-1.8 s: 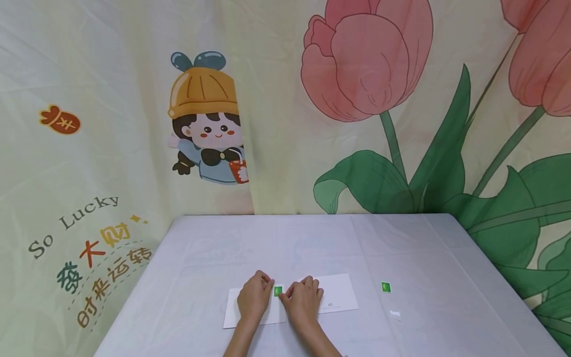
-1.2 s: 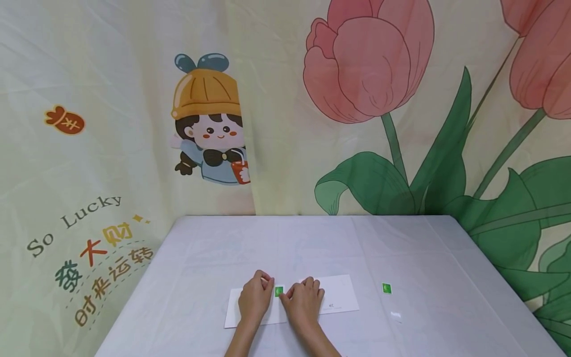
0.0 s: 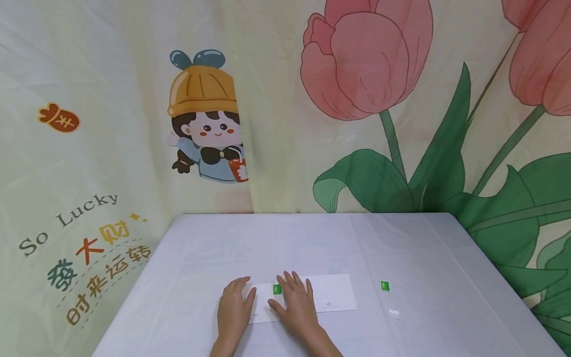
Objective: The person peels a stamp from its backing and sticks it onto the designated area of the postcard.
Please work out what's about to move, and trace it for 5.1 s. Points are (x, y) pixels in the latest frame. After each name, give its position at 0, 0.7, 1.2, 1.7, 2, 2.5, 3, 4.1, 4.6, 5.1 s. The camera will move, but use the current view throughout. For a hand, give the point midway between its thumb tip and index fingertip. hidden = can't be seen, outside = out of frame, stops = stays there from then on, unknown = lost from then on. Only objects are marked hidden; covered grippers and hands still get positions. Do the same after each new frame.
left hand: (239, 280) (239, 290) (239, 290) (247, 287) (262, 286) (287, 293) (290, 299) (290, 305) (290, 304) unknown
right hand: (259, 285) (253, 293) (252, 295) (261, 289) (278, 277) (318, 269) (330, 278) (328, 283) (357, 277) (368, 281)

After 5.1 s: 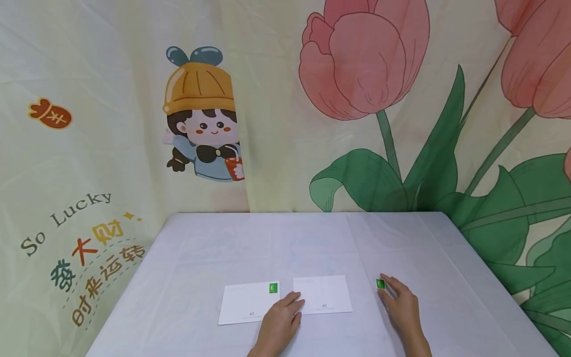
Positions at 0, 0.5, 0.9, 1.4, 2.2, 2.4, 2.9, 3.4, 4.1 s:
green postage stamp: (381, 284) (380, 286) (379, 288) (375, 287) (373, 289) (371, 290) (363, 289) (350, 291) (332, 294)
right hand: (364, 279) (363, 282) (361, 284) (359, 284) (359, 286) (358, 286) (351, 283) (338, 283) (319, 284)

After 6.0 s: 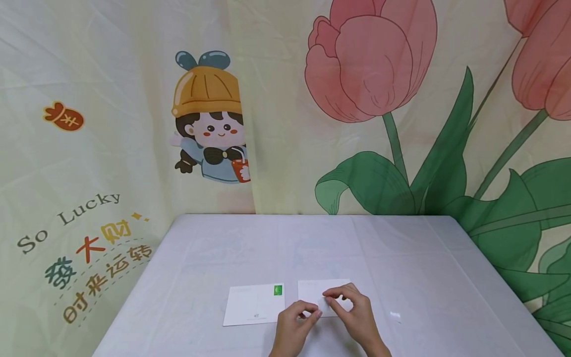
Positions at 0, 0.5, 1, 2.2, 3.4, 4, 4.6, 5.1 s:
small white stamp backing paper: hidden hidden hidden hidden (324, 300) (352, 287) (381, 298) hidden
right hand: (311, 292) (308, 295) (303, 301) (304, 300) (312, 292) (340, 278) (370, 288) (373, 294)

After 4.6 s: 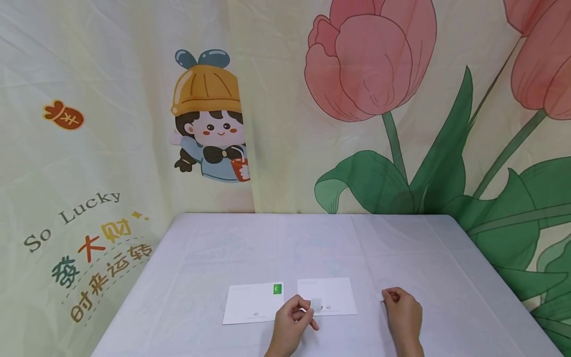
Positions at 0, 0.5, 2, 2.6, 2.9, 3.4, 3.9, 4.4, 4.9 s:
green postage stamp: (316, 305) (315, 305) (318, 308) (321, 308) (321, 308) (315, 309) (315, 309) (324, 297) (344, 276)
left hand: (298, 306) (298, 307) (301, 307) (303, 306) (300, 302) (297, 298) (296, 297) (303, 286) (324, 268)
right hand: (369, 287) (372, 292) (309, 298) (309, 299) (307, 302) (302, 307) (304, 308) (314, 296) (333, 276)

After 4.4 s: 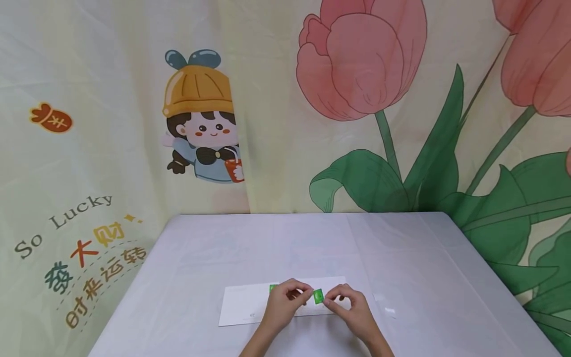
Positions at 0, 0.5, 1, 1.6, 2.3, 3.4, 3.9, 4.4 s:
green postage stamp: (319, 297) (339, 275) (340, 281) stops
left hand: (298, 287) (319, 268) (321, 272) (320, 274) (319, 276) (316, 272) (310, 267) (300, 287)
right hand: (309, 296) (328, 276) (331, 281) (331, 283) (331, 284) (332, 284) (332, 280) (321, 277)

